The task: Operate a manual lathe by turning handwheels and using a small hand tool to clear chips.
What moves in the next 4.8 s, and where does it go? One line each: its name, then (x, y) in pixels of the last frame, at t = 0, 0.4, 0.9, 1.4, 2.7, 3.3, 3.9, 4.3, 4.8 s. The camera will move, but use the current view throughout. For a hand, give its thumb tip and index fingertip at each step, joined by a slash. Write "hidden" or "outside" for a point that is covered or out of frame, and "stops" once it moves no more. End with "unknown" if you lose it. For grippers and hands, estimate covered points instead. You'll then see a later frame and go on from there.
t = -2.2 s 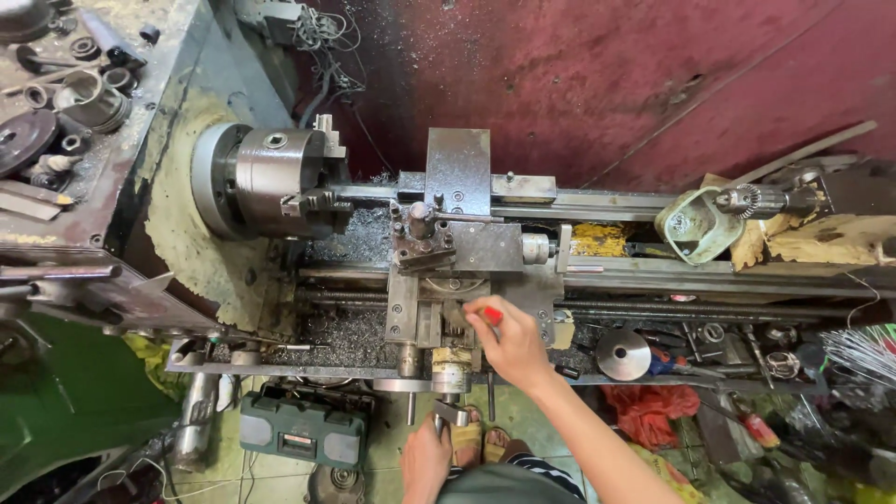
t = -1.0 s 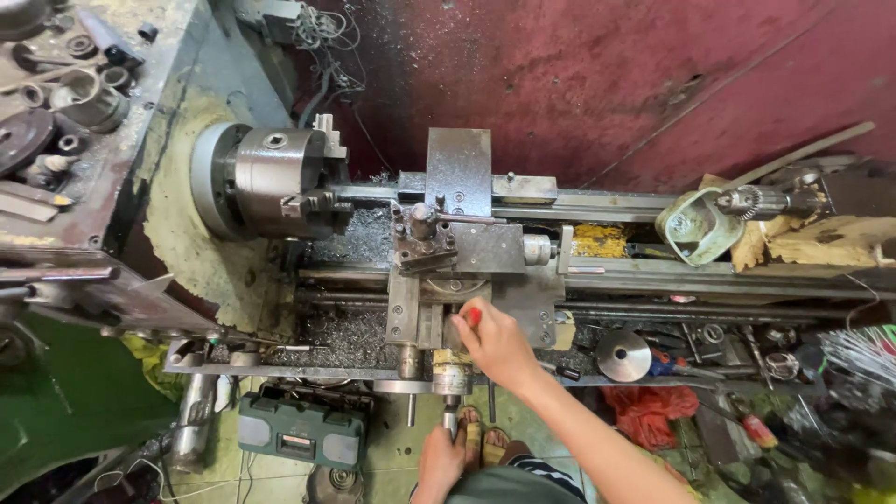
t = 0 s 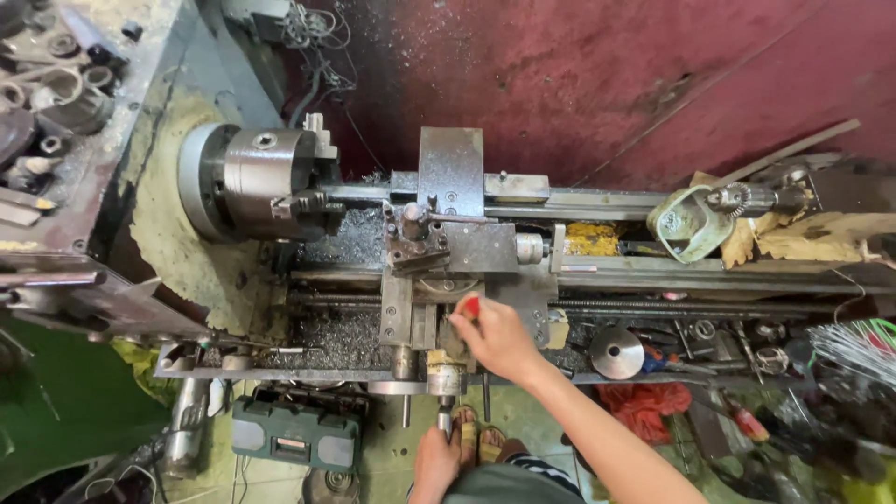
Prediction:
left hand: (458, 428)/(450, 445) (458, 423)/(450, 446) (458, 430)/(452, 443) (469, 427)/(468, 418) (462, 431)/(459, 442) (462, 428)/(457, 438) stops

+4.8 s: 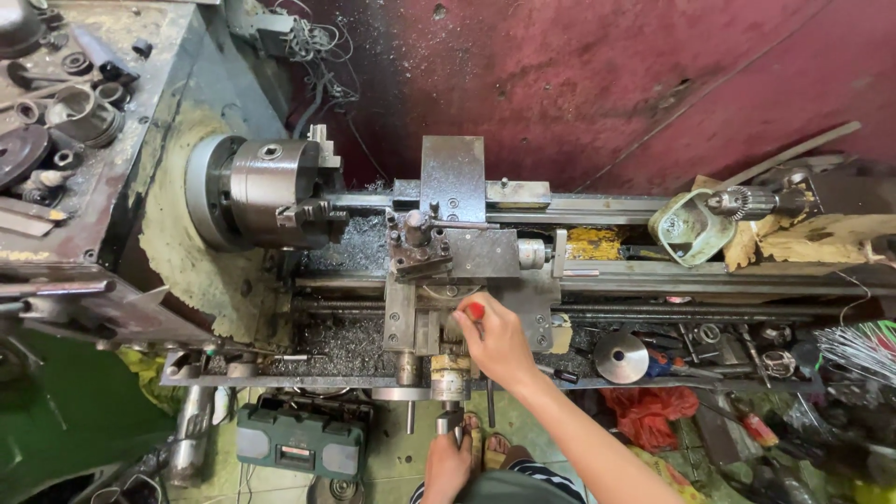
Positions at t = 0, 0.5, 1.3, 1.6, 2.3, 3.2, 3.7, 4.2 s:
small red-handled brush: (469, 315) (474, 318) (473, 321) (490, 314) (456, 341) (468, 318) stops
left hand: (466, 435)/(463, 441) (467, 435)/(462, 445) (469, 431)/(462, 443) (468, 433)/(462, 440) (441, 440)/(432, 441) stops
right hand: (456, 314)/(459, 315) (463, 319)/(466, 319) (463, 328)/(460, 323) (475, 317)/(474, 311) (442, 339)/(444, 339) (455, 320)/(456, 322) (451, 316)/(453, 317) (456, 321)/(459, 321)

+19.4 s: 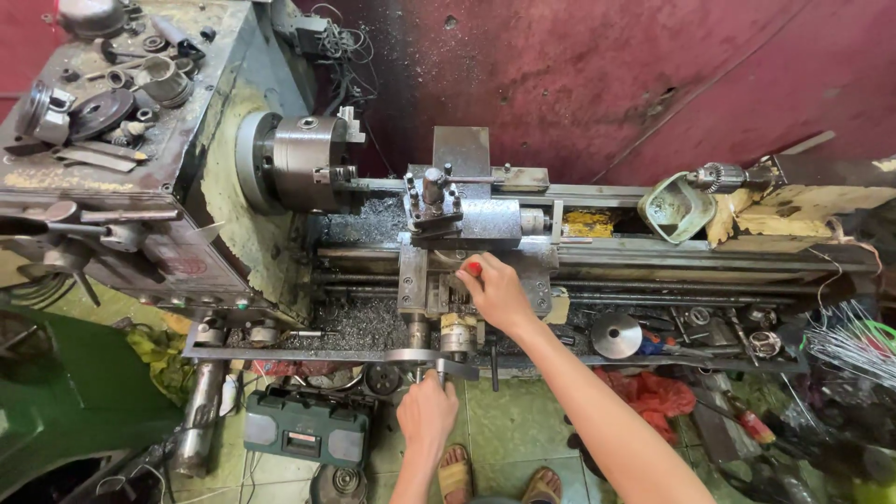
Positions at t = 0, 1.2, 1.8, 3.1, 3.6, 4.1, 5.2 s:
right hand: (458, 271)/(463, 276) (460, 276)/(470, 287) (461, 284)/(463, 286) (458, 276)/(469, 291) (474, 262)/(479, 273) (474, 260)/(483, 281) (471, 277)/(476, 286)

